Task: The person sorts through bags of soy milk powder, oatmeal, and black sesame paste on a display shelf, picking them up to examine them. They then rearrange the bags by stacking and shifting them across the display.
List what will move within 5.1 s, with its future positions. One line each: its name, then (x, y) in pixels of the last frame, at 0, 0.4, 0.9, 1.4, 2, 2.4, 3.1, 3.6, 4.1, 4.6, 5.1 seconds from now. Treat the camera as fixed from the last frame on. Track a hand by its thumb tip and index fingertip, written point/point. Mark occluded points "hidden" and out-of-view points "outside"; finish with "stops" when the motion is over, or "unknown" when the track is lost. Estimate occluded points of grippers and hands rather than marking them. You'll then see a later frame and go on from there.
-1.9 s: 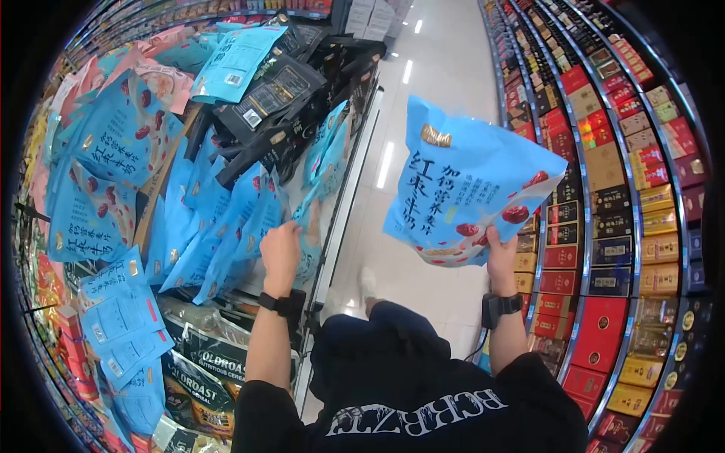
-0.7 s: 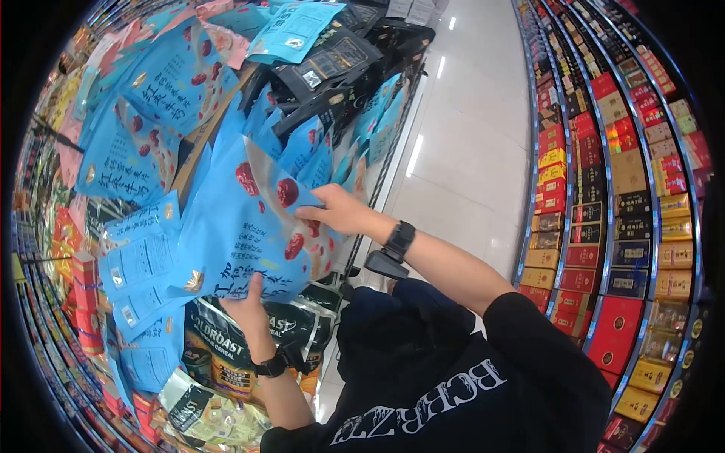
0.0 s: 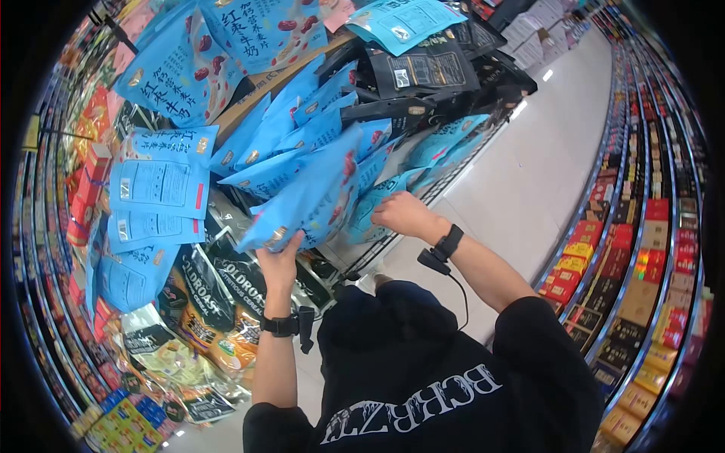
blue red-date milk oatmeal bag: (308, 198) (344, 199) (329, 216) (325, 218) stops
blue red-date milk oatmeal bag: (93, 266) (93, 266) (93, 266) (93, 266) (93, 266) (95, 267) (60, 268) (174, 389) (208, 371) (209, 326) (211, 320)
left hand: (300, 233)/(280, 220) (323, 238)/(312, 224) (309, 231)/(295, 224) (307, 245)/(290, 241) (219, 380)/(218, 367) (237, 434)/(236, 426) (217, 426)/(214, 419) outside/(187, 422) (222, 426)/(214, 408) (211, 384)/(205, 367) (215, 376)/(208, 361)
right hand: (382, 225)/(385, 223) (401, 213)/(404, 213) (398, 218)/(400, 215) (383, 221)/(383, 211) (197, 254)/(191, 248) (101, 294)/(83, 285) (37, 300)/(33, 299) (103, 430)/(104, 420) (145, 284)/(127, 276) (195, 228)/(167, 222) (194, 186)/(177, 185)

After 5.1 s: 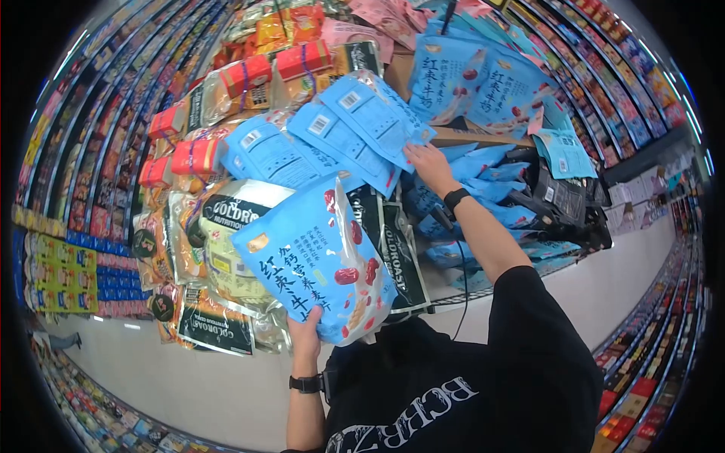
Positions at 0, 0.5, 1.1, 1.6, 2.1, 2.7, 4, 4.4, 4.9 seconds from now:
blue red-date milk oatmeal bag: (317, 260) (337, 244) (432, 246) (504, 221) (558, 287) (628, 254) (647, 260) (644, 255) (639, 257)
blue red-date milk oatmeal bag: (376, 119) (459, 134) (561, 329) (539, 301) (581, 312) (630, 278) (647, 276) (643, 272) (639, 275)
bunch of teal soy milk powder bags: hidden hidden hidden hidden (537, 272) (519, 275) (532, 264) stops
left hand: (318, 308)/(302, 290) (329, 296)/(320, 275) (426, 296)/(423, 277) (506, 313)/(505, 298) (535, 310)/(545, 282) (500, 277)/(500, 256) (559, 249)/(563, 246) (565, 259)/(571, 239) (525, 264)/(526, 259)
right hand: (418, 157)/(408, 143) (499, 95)/(499, 88) (605, 279)/(603, 267) (553, 243)/(549, 239) (608, 292)/(608, 287) (664, 261)/(661, 258) (668, 277)/(667, 276) (668, 273)/(666, 274) (665, 271)/(665, 268)

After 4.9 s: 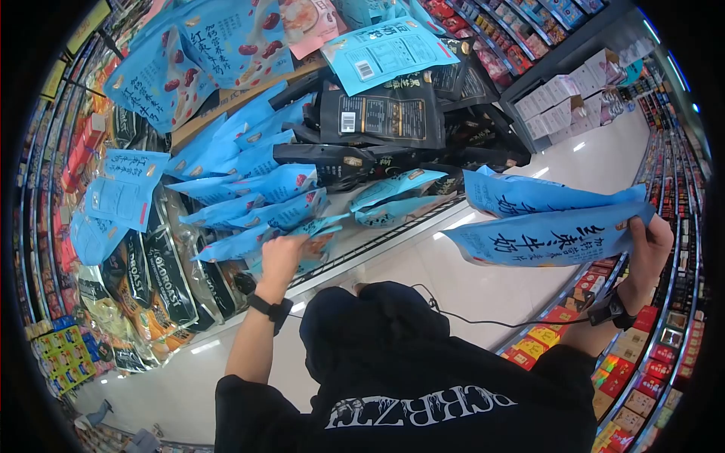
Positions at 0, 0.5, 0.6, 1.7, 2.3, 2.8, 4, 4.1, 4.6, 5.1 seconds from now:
blue red-date milk oatmeal bag: (542, 195) (521, 218) (495, 220) (238, 233) (241, 229) (263, 242) (244, 259) stops
blue red-date milk oatmeal bag: (546, 240) (529, 261) (509, 268) (239, 272) (229, 282) (255, 274) (265, 282) stops
blue red-date milk oatmeal bag: (117, 200) (117, 200) (117, 200) (117, 200) (117, 200) (117, 200) (117, 200) (117, 200) (117, 192) (83, 197)
blue red-date milk oatmeal bag: (136, 165) (136, 165) (136, 165) (136, 165) (136, 165) (136, 165) (136, 165) (136, 165) (123, 218) (98, 219)
bunch of teal soy milk powder bags: (312, 238) (343, 230) (346, 230) (326, 233) stops
left hand: (304, 246)/(306, 237) (350, 226)/(350, 217) (343, 232)/(340, 209) (238, 299)/(211, 271) (236, 289)/(210, 277) (251, 288)/(230, 271) (107, 259)/(99, 245) (105, 252)/(97, 239) (104, 254)/(103, 252) (66, 262)/(65, 258)
right hand: (633, 216)/(633, 208) (619, 237)/(620, 230) (598, 256)/(601, 245) (181, 279)/(184, 274) (181, 283)/(179, 282) (224, 286)/(216, 278) (208, 249)/(201, 237) (182, 242)/(175, 231) (152, 205)/(139, 189) (90, 178)/(85, 171)

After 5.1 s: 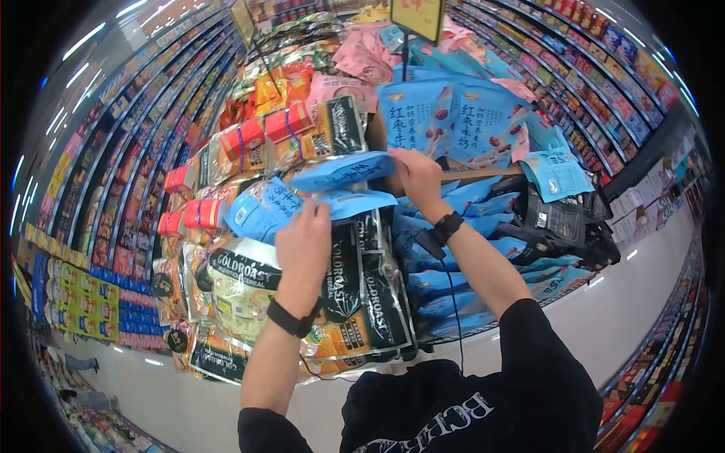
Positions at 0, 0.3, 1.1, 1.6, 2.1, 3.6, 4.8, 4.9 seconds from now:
blue red-date milk oatmeal bag: (346, 172) (457, 181) (533, 137) (500, 131) (498, 127) (505, 125) stops
blue red-date milk oatmeal bag: (349, 205) (380, 230) (450, 135) (440, 130) (433, 120) (450, 119) stops
blue red-date milk oatmeal bag: (263, 212) (263, 212) (263, 212) (263, 212) (263, 212) (277, 217) (507, 212) (500, 202)
left hand: (319, 221)/(320, 216) (357, 192)/(351, 187) (460, 101)/(456, 97) (440, 98)/(437, 94) (446, 152)/(439, 125) (321, 221)/(317, 226) (517, 155)/(510, 160) (491, 152)/(491, 161)
right hand: (397, 164)/(394, 152) (464, 138)/(470, 136) (537, 108)/(538, 105) (497, 100)/(496, 96) (495, 137)/(509, 114) (529, 203)/(534, 176) (524, 227)/(518, 214) (528, 221)/(522, 212)

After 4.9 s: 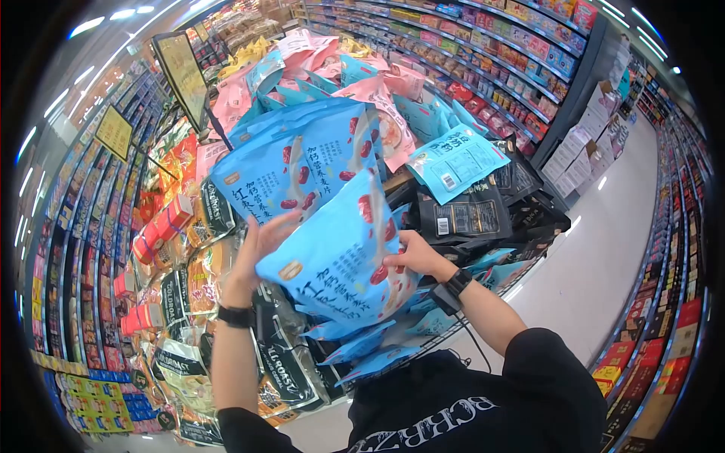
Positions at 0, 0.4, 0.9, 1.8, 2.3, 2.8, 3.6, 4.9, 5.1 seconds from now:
blue red-date milk oatmeal bag: (338, 255) (338, 211) (284, 188) (286, 205) (288, 210) (294, 209) stops
turquoise soy milk powder bag: (457, 163) (457, 163) (457, 163) (457, 163) (457, 163) (457, 163) (457, 163) (471, 131) (488, 133)
left hand: (275, 225)/(302, 220) (342, 260)/(332, 249) (291, 221)/(283, 217) (269, 238)/(275, 250) (268, 246)/(263, 246) (331, 290)/(340, 296) (491, 308)/(486, 298) (473, 158)/(468, 149) (500, 158)/(492, 157)
right hand: (380, 264)/(378, 251) (375, 212)/(377, 207) (323, 194)/(338, 169) (326, 213)/(333, 205) (336, 214)/(341, 208) (533, 278)/(522, 289) (582, 271)/(578, 273) (584, 192)/(580, 192) (578, 175)/(573, 175)

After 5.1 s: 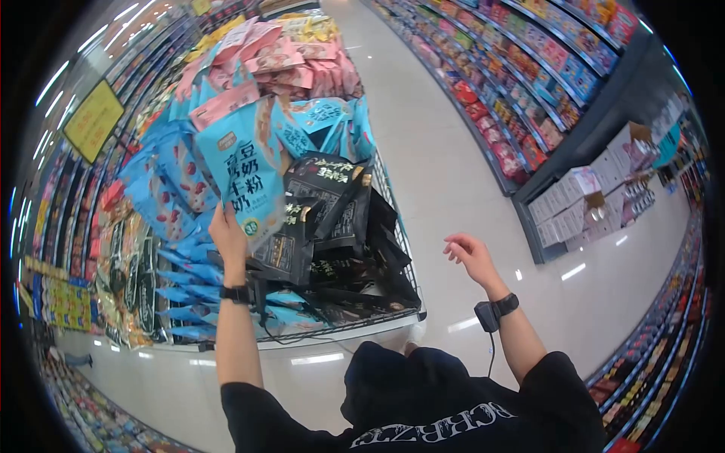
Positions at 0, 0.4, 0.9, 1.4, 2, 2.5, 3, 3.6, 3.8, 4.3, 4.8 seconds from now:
turquoise soy milk powder bag: (247, 170) (292, 204) (352, 172) (388, 131) (345, 96) (320, 68) (306, 56) (236, 87) (239, 99) (241, 82) (239, 89)
left hand: (230, 206)/(230, 203) (265, 243)/(263, 229) (335, 200)/(341, 202) (380, 145)/(384, 149) (340, 104)/(343, 106) (321, 123)/(310, 126) (284, 136)/(282, 143) (281, 113)/(266, 116) (262, 81)/(247, 76) (238, 80)/(219, 62) (234, 82)/(214, 67)
right hand: (451, 246)/(445, 243) (356, 203)/(349, 186) (391, 149)/(383, 153) (421, 104)/(412, 111) (368, 70)/(366, 79) (339, 42)/(336, 50) (326, 34)/(322, 40) (254, 67)/(250, 71) (251, 80)/(248, 80) (248, 71)/(237, 67) (242, 82)/(230, 74)

